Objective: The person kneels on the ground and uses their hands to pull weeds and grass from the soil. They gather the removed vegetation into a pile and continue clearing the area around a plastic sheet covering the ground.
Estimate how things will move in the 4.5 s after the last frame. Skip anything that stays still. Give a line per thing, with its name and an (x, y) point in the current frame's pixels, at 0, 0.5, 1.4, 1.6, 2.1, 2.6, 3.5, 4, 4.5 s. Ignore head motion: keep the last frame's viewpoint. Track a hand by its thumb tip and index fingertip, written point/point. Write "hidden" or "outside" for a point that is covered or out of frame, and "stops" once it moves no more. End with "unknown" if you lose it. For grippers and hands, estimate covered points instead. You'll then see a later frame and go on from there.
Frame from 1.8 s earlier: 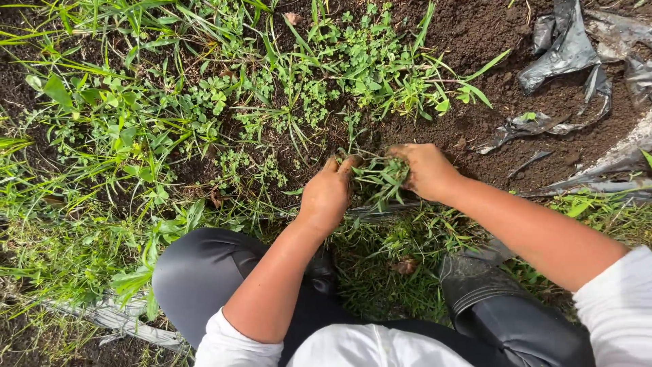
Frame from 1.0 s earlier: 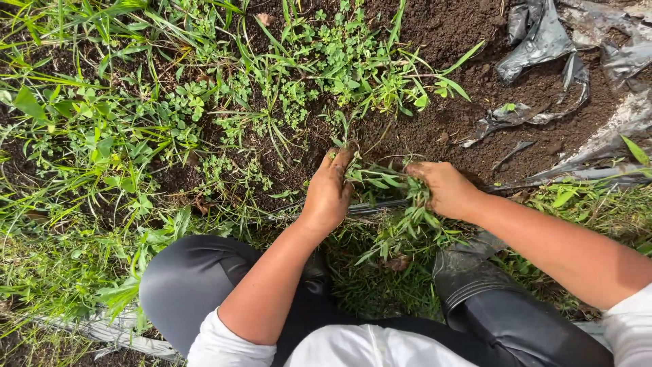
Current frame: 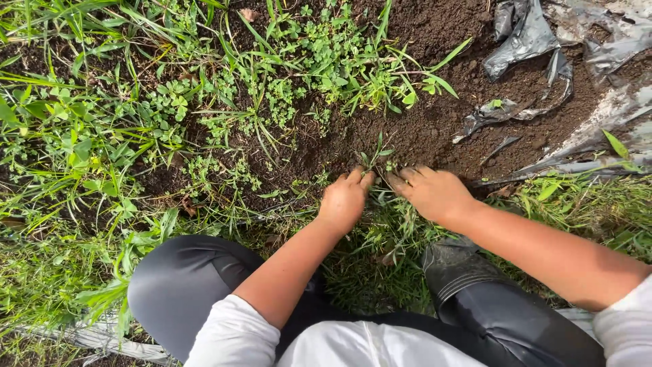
bunch of narrow-leaved grassy weeds: (395, 209) (381, 203) (407, 207) (402, 208) (404, 210) (350, 203) (365, 205) (388, 229) (388, 229)
left hand: (360, 186)/(370, 177) (342, 182)/(346, 158) (351, 186)/(367, 168) (366, 202)/(375, 198) (364, 196)/(374, 188) (308, 201)/(290, 171) (322, 201)/(332, 183) (319, 154)/(324, 144) (337, 143)/(340, 132)
right hand: (410, 187)/(399, 181) (382, 180)/(397, 182) (432, 178)/(421, 165) (407, 175)/(400, 171) (428, 181)/(410, 176) (356, 182)/(346, 184) (359, 169)/(350, 168) (364, 145)/(345, 132) (361, 145)/(358, 137)

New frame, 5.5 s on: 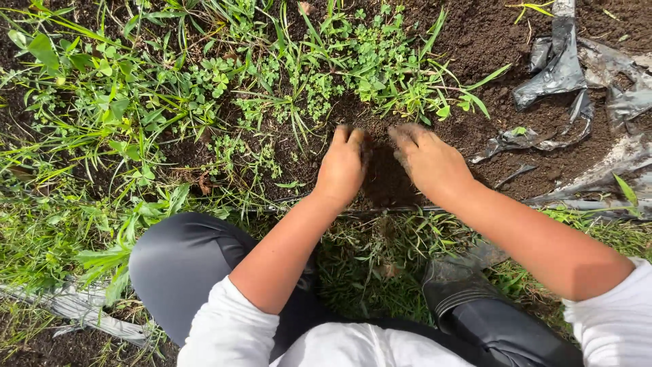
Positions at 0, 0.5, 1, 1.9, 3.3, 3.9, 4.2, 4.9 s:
bunch of leafy green weeds: (418, 96) (418, 96) (414, 107) (426, 144) (435, 117) (412, 110) (526, 44) (523, 56)
left hand: (368, 156)/(364, 135) (384, 175)/(384, 167) (388, 140)/(394, 124) (396, 158)/(400, 147) (398, 143)/(401, 119) (412, 31)/(406, 18) (410, 68)/(415, 53) (472, 24)/outside
right hand: (401, 152)/(392, 137) (411, 177)/(405, 168) (422, 143)/(419, 128) (445, 162)/(445, 137) (460, 126)/(453, 93) (430, 127)/(430, 101) (520, 83)/(549, 36) (517, 87)/(512, 58)

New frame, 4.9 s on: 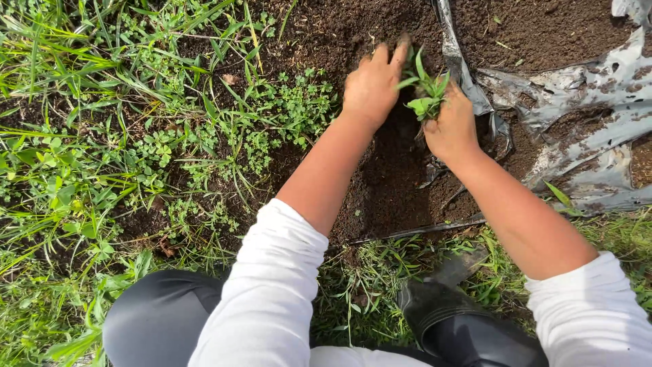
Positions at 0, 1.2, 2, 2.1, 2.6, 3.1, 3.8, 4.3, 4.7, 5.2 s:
bunch of leafy green weeds: (428, 92) (304, 119) (318, 121) (340, 130) (324, 152) (376, 144) (329, 148) (329, 165) (384, 148) (396, 139)
left hand: (383, 67)/(406, 32) (288, 153)/(277, 134) (298, 142)/(304, 138) (295, 134)/(299, 120) (306, 150)/(310, 153) (318, 180)/(341, 163) (282, 134)/(293, 112) (249, 122)/(273, 113) (270, 123)/(284, 109) (312, 144)/(318, 134)
right hand: (433, 116)/(422, 92) (329, 113)/(315, 90) (345, 119)/(324, 94) (369, 144)/(348, 105) (343, 142)/(313, 118) (394, 164)/(386, 122) (340, 173)/(337, 131) (339, 185)/(343, 150) (385, 177)/(396, 145) (405, 166)/(418, 131)

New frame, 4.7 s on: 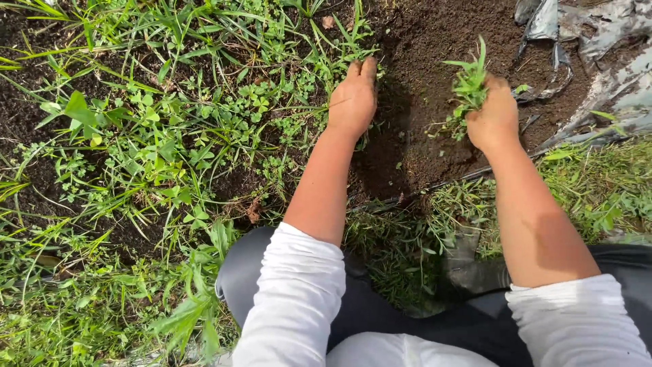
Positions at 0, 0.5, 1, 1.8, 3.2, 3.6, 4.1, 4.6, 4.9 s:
bunch of leafy green weeds: (469, 88) (473, 80) (496, 86) (495, 85) (574, 11) (453, 76) (494, 88) (578, 74) (543, 79)
torn gray plastic sheet: (593, 49) (593, 49) (593, 49) (593, 49) (613, 36) (595, 42) (600, 39) (609, 39) (602, 42)
left hand: (370, 67)/(368, 59) (387, 96)/(390, 87) (386, 108)/(388, 94) (376, 145)/(373, 116) (513, 131)/(509, 135) (488, 153)/(491, 148) (459, 115)/(466, 104) (395, 127)/(393, 100) (403, 120)/(402, 99)
right hand: (472, 114)/(479, 84) (484, 105)/(494, 71) (515, 97)/(515, 79) (517, 100)/(502, 75) (551, 55)/(553, 24) (479, 78)/(461, 50) (504, 105)/(494, 76) (586, 97)/(583, 70) (555, 92)/(547, 72)

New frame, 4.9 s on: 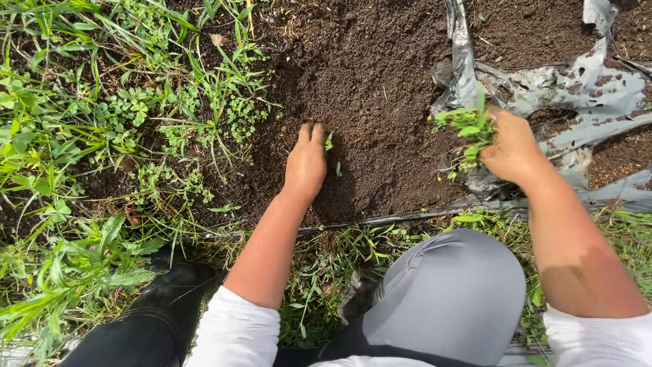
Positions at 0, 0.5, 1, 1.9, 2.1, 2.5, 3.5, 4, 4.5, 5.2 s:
bunch of leafy green weeds: (471, 133) (368, 195) (299, 119) (338, 137) (346, 152) (386, 161) (485, 220) (442, 229) (441, 232) hidden
torn gray plastic sheet: (540, 104) (540, 104) (540, 104) (540, 104) (540, 104) (540, 104) (540, 104) (540, 104) (530, 115) (528, 110)
left hand: (312, 148)/(317, 127) (327, 183)/(328, 166) (275, 131)/(275, 116) (310, 144)/(311, 121) (319, 160)/(324, 140) (365, 156)/(371, 134) (477, 219)/(481, 206) (442, 219)/(438, 216) (473, 205)/(457, 197) (359, 131)/(361, 120)
right hand: (480, 149)/(476, 126) (393, 188)/(365, 170) (323, 130)/(302, 103) (372, 128)/(345, 116) (383, 149)/(355, 131) (425, 173)/(409, 134) (539, 237)/(534, 220) (481, 247)/(493, 234) (462, 240)/(470, 218) (485, 182)/(483, 168)

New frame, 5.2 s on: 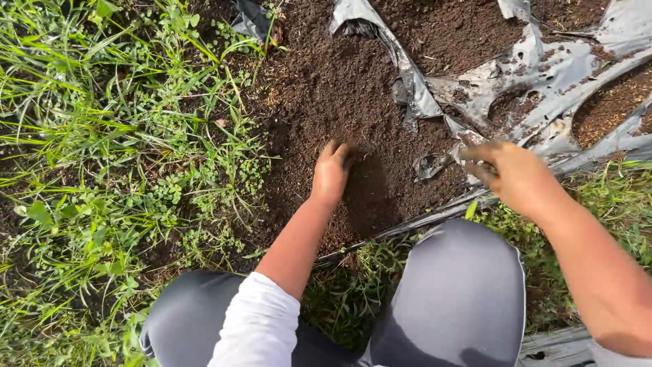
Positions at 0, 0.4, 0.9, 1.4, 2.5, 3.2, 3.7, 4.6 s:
long-bladed grass tuft: hidden (268, 44) (268, 44) (268, 44) (268, 44) (268, 44) (284, 48) (259, 46)
left hand: (351, 159)/(350, 149) (329, 172)/(329, 159) (315, 176)/(324, 168) (317, 168)/(327, 157) (265, 90)/(270, 83) (256, 89)/(251, 80) (262, 58)/(270, 52) (253, 62)/(263, 65)
right hand: (464, 170)/(461, 160) (342, 154)/(337, 143) (389, 135)/(396, 127) (344, 155)/(343, 139) (294, 108)/(288, 96) (291, 101)/(290, 89) (302, 53)/(312, 36) (307, 52)/(284, 6)

